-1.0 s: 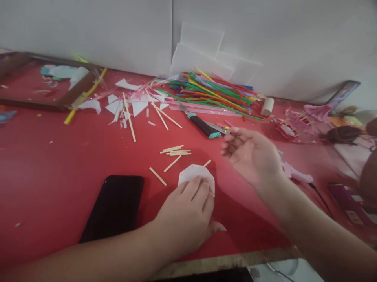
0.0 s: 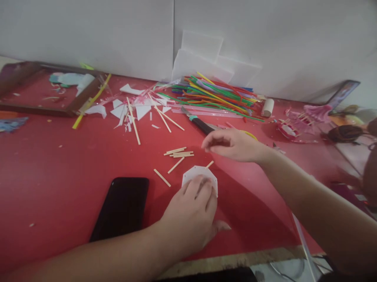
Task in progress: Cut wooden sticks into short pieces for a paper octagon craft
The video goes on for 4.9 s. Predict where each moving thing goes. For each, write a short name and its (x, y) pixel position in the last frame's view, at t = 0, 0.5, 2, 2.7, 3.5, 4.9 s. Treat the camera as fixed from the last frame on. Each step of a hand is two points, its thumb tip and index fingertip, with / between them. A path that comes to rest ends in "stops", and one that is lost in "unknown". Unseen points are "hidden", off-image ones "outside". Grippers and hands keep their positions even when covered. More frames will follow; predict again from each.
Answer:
short wooden stick: (183, 153) (183, 153) (183, 153) (184, 153) (197, 151) (203, 159)
right hand: (212, 151)/(204, 150) (214, 164)/(209, 168) (213, 166)/(209, 161) (189, 157)/(191, 154) (204, 151)/(200, 151) (206, 161)/(217, 165)

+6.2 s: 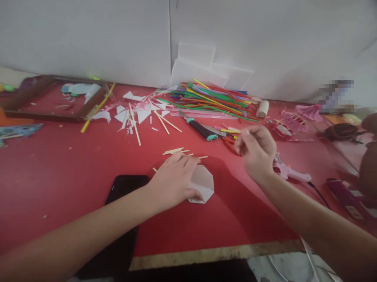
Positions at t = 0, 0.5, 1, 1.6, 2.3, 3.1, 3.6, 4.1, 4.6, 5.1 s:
white paper octagon: (200, 184) (196, 167) (187, 141) (182, 128) (178, 130) stops
short wooden stick: (232, 132) (235, 112) (226, 133) (210, 141) (200, 152) (201, 160) (201, 157) (198, 154) (197, 158) (200, 157)
short wooden stick: (200, 157) (200, 157) (200, 157) (200, 157) (199, 157) (197, 156) (197, 156) (197, 157) (196, 162) (195, 168)
left hand: (202, 197)/(199, 165) (193, 164)/(194, 141) (185, 135)/(183, 120) (186, 135)/(185, 133) (197, 153)/(196, 155) (191, 150)/(185, 164) (194, 157)/(190, 167) (167, 133)/(163, 128) (191, 150)/(192, 152) (202, 165)/(204, 158)
right hand: (246, 130)/(245, 136) (242, 116)/(241, 122) (234, 134)/(233, 138) (216, 146)/(215, 145) (210, 152)/(203, 151) (209, 156)/(202, 157) (208, 154)/(203, 156) (207, 152)/(202, 152) (205, 155)/(199, 157) (203, 159)/(199, 151)

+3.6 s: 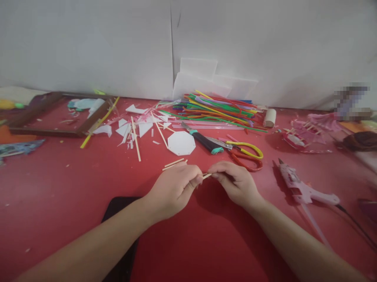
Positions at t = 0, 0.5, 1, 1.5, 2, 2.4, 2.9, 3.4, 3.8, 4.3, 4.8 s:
short wooden stick: (207, 175) (203, 171) (202, 175) (205, 176) (205, 191) (207, 189) (205, 183) (205, 183) (205, 183) (205, 184) (210, 187)
short wooden stick: (202, 175) (202, 174) (201, 181) (200, 189) (197, 194) (202, 191) (202, 183) (202, 183) (202, 184) (202, 185) (207, 190)
left hand: (199, 177)/(195, 188) (169, 149)/(165, 143) (196, 168)/(196, 169) (208, 187)/(210, 178) (213, 194)/(206, 190) (215, 189)/(205, 187) (214, 187)/(205, 181) (212, 189)/(209, 181) (214, 190)/(209, 184) (215, 190)/(209, 186) (209, 193)/(209, 191)
right hand: (215, 173)/(209, 175) (213, 169)/(208, 169) (211, 173)/(204, 175) (210, 179)/(205, 170) (209, 181)/(205, 179) (210, 184)/(206, 174) (201, 207)/(199, 167) (201, 206)/(201, 169) (200, 206)/(201, 170) (201, 201)/(201, 172) (213, 171)/(211, 147)

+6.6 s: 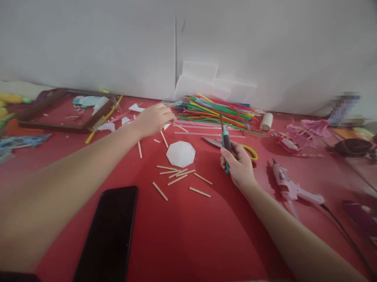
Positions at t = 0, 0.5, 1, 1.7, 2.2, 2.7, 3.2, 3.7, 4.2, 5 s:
black and teal utility knife: (226, 143) (225, 144) (227, 144) (226, 151) (260, 149) (264, 157) (239, 176) (235, 179) (213, 180) (208, 192)
long wooden stick: (164, 139) (164, 139) (168, 140) (154, 131) stops
long wooden stick: (180, 127) (182, 124) hidden hidden hidden hidden hidden hidden hidden (186, 133)
left hand: (168, 121)/(173, 125) (173, 121)/(178, 123) (177, 133)/(177, 135) (190, 161)/(191, 160) (207, 176)/(203, 181) (204, 176)/(203, 177) (203, 174)/(195, 173) (206, 182)/(208, 184) (198, 177)/(198, 189) (205, 192)/(206, 201)
right hand: (222, 148)/(224, 144) (221, 148)/(224, 144) (222, 148)/(224, 143) (224, 161)/(220, 150) (249, 141)/(257, 138) (237, 155)/(244, 153) (212, 183)/(214, 174) (213, 185)/(213, 180) (211, 188)/(210, 177) (206, 204)/(210, 191)

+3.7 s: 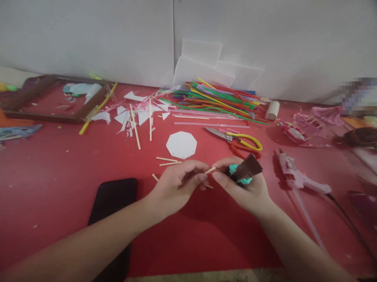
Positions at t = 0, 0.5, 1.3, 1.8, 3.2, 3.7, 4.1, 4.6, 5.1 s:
black and teal utility knife: (243, 171) (218, 171) (214, 186) (214, 188) (211, 199) (210, 197) (211, 197) (210, 207) (208, 212)
short wooden stick: (209, 171) (199, 167) (206, 177) (208, 180) hidden (206, 188) (206, 189) hidden hidden
left hand: (208, 174)/(210, 176) (199, 168)/(199, 181) (207, 185)/(208, 194) (209, 203)/(207, 202) (214, 207)/(187, 208) (222, 214)/(195, 200) (225, 213)/(197, 202) (218, 216)/(188, 210) (211, 221)/(190, 213)
right hand: (215, 176)/(216, 171) (213, 181)/(212, 169) (208, 197)/(213, 183) (208, 198)/(216, 188) (212, 216)/(218, 200) (207, 212)/(217, 200) (204, 207)/(217, 199) (211, 225)/(219, 209) (212, 230)/(223, 214)

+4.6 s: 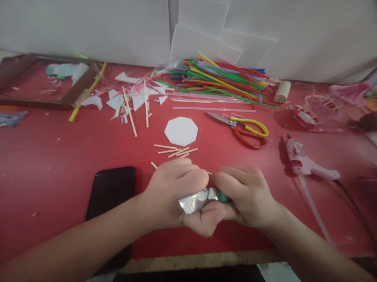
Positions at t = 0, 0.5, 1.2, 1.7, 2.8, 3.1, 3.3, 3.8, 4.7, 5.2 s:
black and teal utility knife: (211, 196) (209, 200) (217, 185) (215, 175) (214, 180) (213, 183) (212, 183) (210, 185) (212, 187) (241, 156)
short wooden stick: hidden hidden hidden (209, 166) (209, 172) (208, 174) (207, 174) (205, 177) hidden hidden
left hand: (220, 205)/(187, 200) (213, 210)/(189, 203) (225, 227)/(208, 174) (204, 176)/(209, 180) (214, 201)/(203, 194) (220, 200)/(201, 194) (217, 197)/(199, 193) (217, 197)/(194, 193) (213, 196)/(189, 201) (197, 146)/(200, 165)
right hand: (213, 216)/(221, 197) (214, 221)/(225, 202) (211, 199)/(222, 186) (207, 185)/(217, 177) (207, 190)/(218, 182) (210, 193)/(218, 184) (211, 195)/(217, 186) (209, 197)/(215, 188) (210, 202)/(216, 189) (221, 161)/(231, 156)

